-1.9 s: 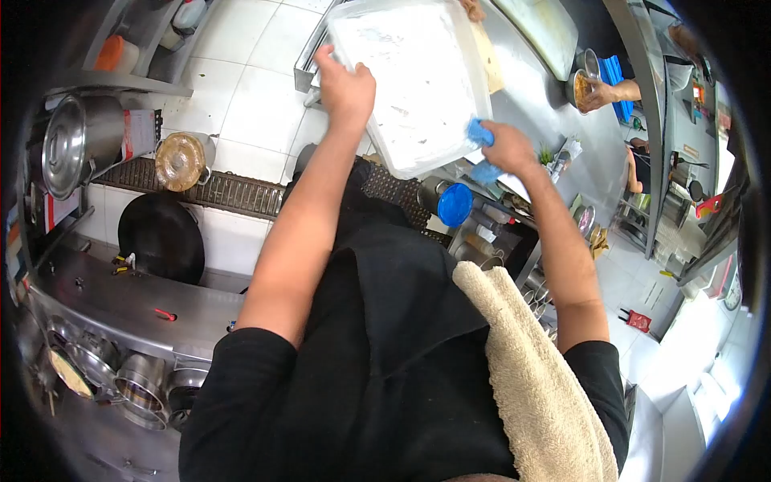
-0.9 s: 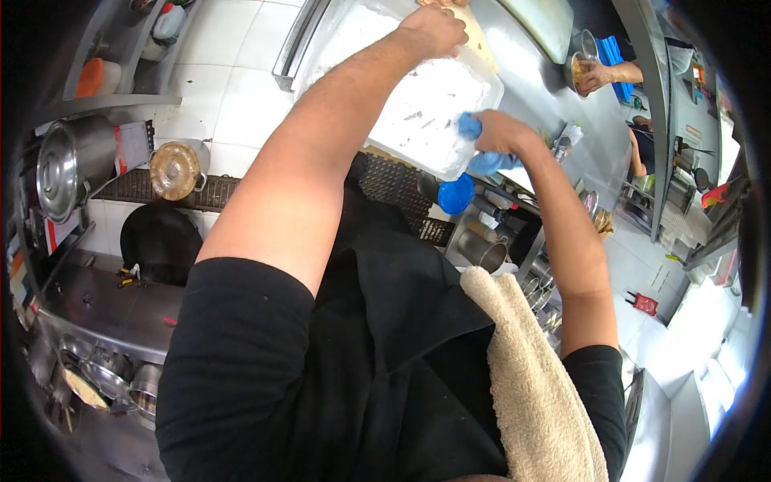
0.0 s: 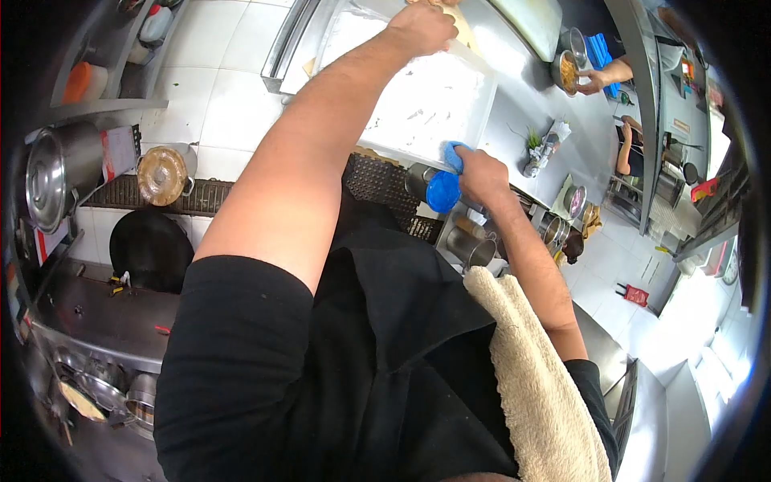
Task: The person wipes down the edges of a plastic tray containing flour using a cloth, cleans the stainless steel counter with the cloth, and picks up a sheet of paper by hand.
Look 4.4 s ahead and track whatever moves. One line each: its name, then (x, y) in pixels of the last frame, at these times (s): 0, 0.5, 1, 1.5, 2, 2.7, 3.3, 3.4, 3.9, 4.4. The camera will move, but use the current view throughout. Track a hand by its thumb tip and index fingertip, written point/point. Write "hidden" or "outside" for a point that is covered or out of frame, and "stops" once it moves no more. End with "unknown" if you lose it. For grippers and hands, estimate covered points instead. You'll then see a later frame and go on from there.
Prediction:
blue cloth: (454, 155) (474, 127) (470, 185) (509, 181) (504, 236) (499, 237) (498, 262) (502, 262) (521, 271) (550, 279)
left hand: (444, 44)/(440, 36) (442, 46)/(438, 35) (445, 38)/(439, 32) (447, 42)/(447, 28) (526, 184)/(532, 173) (503, 219)/(497, 220) (526, 239)/(515, 229) (532, 241)/(521, 230) (521, 279)/(527, 249) (577, 267)/(575, 262)
right hand: (470, 175)/(462, 155) (486, 146)/(482, 128) (453, 165)/(460, 163) (517, 161)/(498, 162) (530, 226)/(512, 211) (508, 249)/(507, 236) (529, 248)/(518, 234) (530, 247)/(519, 234) (549, 258)/(538, 251) (552, 292)/(552, 269)

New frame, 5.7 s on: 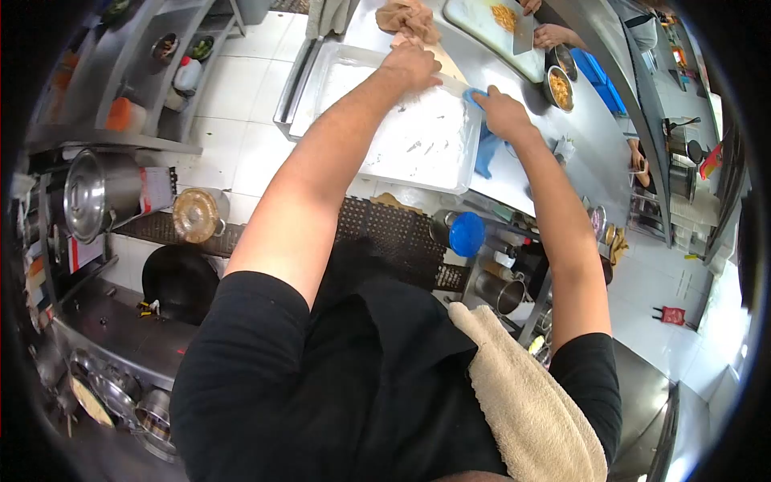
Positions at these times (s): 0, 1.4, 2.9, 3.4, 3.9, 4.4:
clear plastic tray with flour: (392, 118) (394, 123) (409, 124) (418, 140) (422, 138) (441, 126)
blue cloth: (484, 135) (451, 212) (431, 196) (496, 154) (479, 144) (477, 215)
brown paper sheet: (447, 64) (447, 64) hidden (345, 91) (343, 95) (348, 105)
left hand: (434, 80)/(428, 69) (435, 78)/(429, 70) (415, 63)/(399, 59) (450, 66)/(452, 47) (454, 76)/(450, 67) (454, 60)/(442, 53)
right hand: (494, 111)/(476, 97) (464, 201)/(460, 188) (446, 174)/(450, 162) (502, 132)/(493, 114) (488, 157)/(480, 146) (485, 215)/(484, 201)

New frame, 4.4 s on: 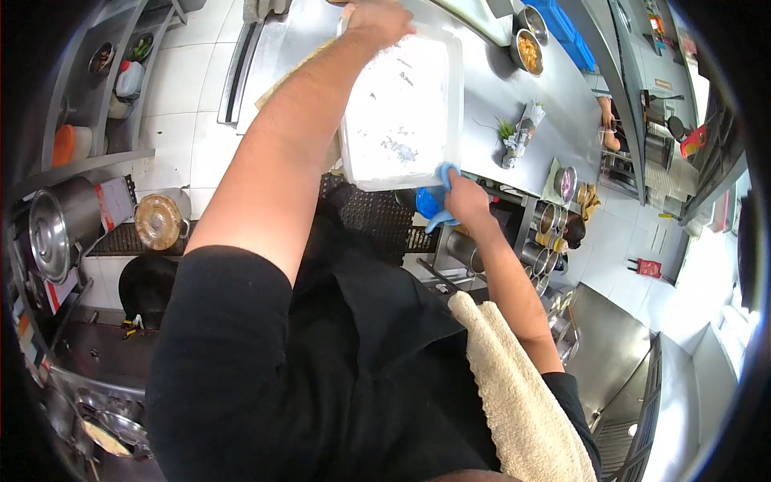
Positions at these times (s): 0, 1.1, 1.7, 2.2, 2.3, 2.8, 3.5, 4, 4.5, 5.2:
clear plastic tray with flour: (401, 102) (395, 97) (384, 85) (386, 89) (387, 90) (386, 89) (383, 85) (374, 71) (391, 76) (391, 76)
blue cloth: (445, 193) (426, 182) (449, 163) (411, 192) (408, 202) (395, 186) (395, 186) (422, 181) (503, 217) (457, 206)
brown paper sheet: (295, 96) (328, 141) stops
left hand: (413, 31)/(400, 23) (375, 19)/(369, 10) (333, 29)/(315, 27) (316, 43)/(295, 55) (314, 43)/(294, 54) (315, 43)/(293, 54) (311, 46)/(290, 61) (321, 42)/(292, 40) (462, 229)/(463, 204) (451, 214)/(454, 206)
right hand: (453, 193)/(452, 177) (443, 166)/(445, 156) (466, 145)/(465, 130) (430, 181)/(430, 171) (423, 180)/(428, 170) (411, 176)/(413, 167) (408, 168)/(405, 162) (445, 164)/(429, 152) (542, 200)/(529, 182) (457, 225)/(463, 211)

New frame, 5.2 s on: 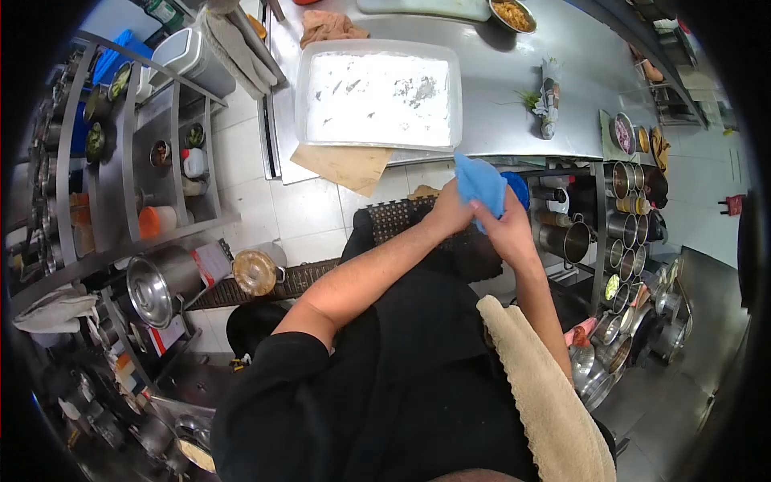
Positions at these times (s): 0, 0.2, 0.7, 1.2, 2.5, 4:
blue cloth: (479, 187) (504, 185) (500, 188) (491, 148) (450, 161) (497, 178)
left hand: (482, 198)/(485, 189) (489, 191)/(500, 177) (502, 166)/(499, 162) (340, 99)/(322, 94) (302, 118)/(297, 126) (302, 125)/(298, 131)
right hand: (474, 204)/(483, 189) (499, 195)/(508, 183) (502, 176)/(500, 161) (487, 144)/(493, 131) (445, 151)/(451, 148) (496, 172)/(493, 155)

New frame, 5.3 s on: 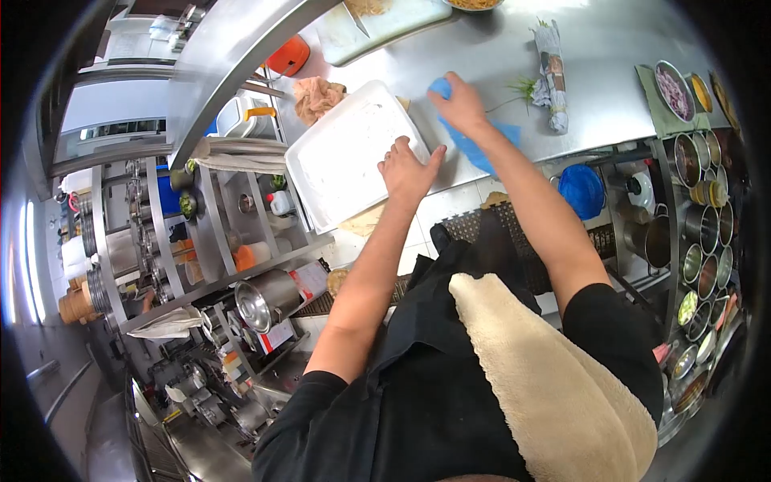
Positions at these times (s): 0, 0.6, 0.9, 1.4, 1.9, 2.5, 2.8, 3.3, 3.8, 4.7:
clear plastic tray with flour: (354, 154) (354, 149) (354, 149) (358, 152) (359, 157) (347, 169) stops
blue cloth: (472, 130) (435, 123) (444, 129) (465, 129) (470, 143) (438, 185) (391, 216) (351, 254) (347, 248) (341, 236)
left hand: (438, 152)/(405, 142) (429, 153)/(415, 144) (429, 152)/(416, 143) (439, 161)/(412, 140) (343, 219)/(324, 200) (313, 200)/(316, 199) stops
right hand: (430, 94)/(443, 87) (377, 80)/(384, 80) (390, 94)/(394, 92) (439, 155)/(439, 155) (431, 155)/(433, 151) (413, 183)/(419, 181) (368, 207)/(374, 205) (355, 230)/(357, 225) (400, 192)/(404, 188) (325, 236)/(322, 233)

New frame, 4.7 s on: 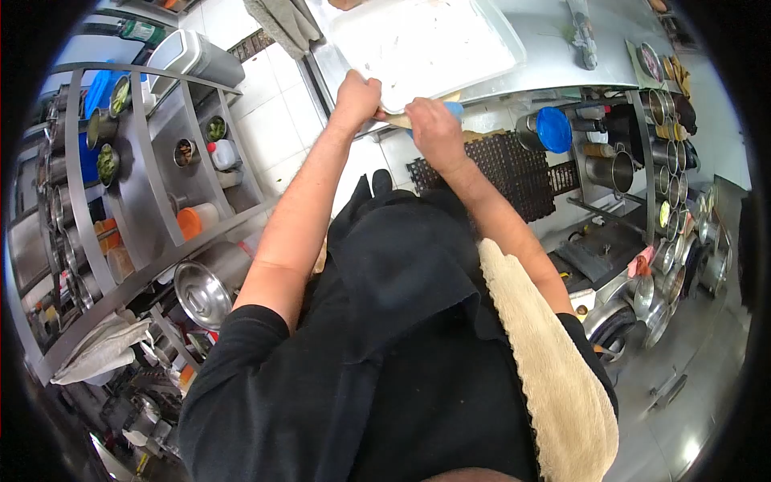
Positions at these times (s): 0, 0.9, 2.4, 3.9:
clear plastic tray with flour: (424, 42) (475, 46) (448, 46) (439, 41)
blue cloth: (448, 112) (411, 139) (497, 93) (397, 154)
left hand: (376, 81)/(369, 85) (401, 121)/(394, 120) (390, 90)/(376, 79) (378, 126)/(367, 128)
right hand: (413, 116)/(412, 109) (423, 132)/(425, 115) (512, 68)/(515, 68) (403, 119)/(389, 125)

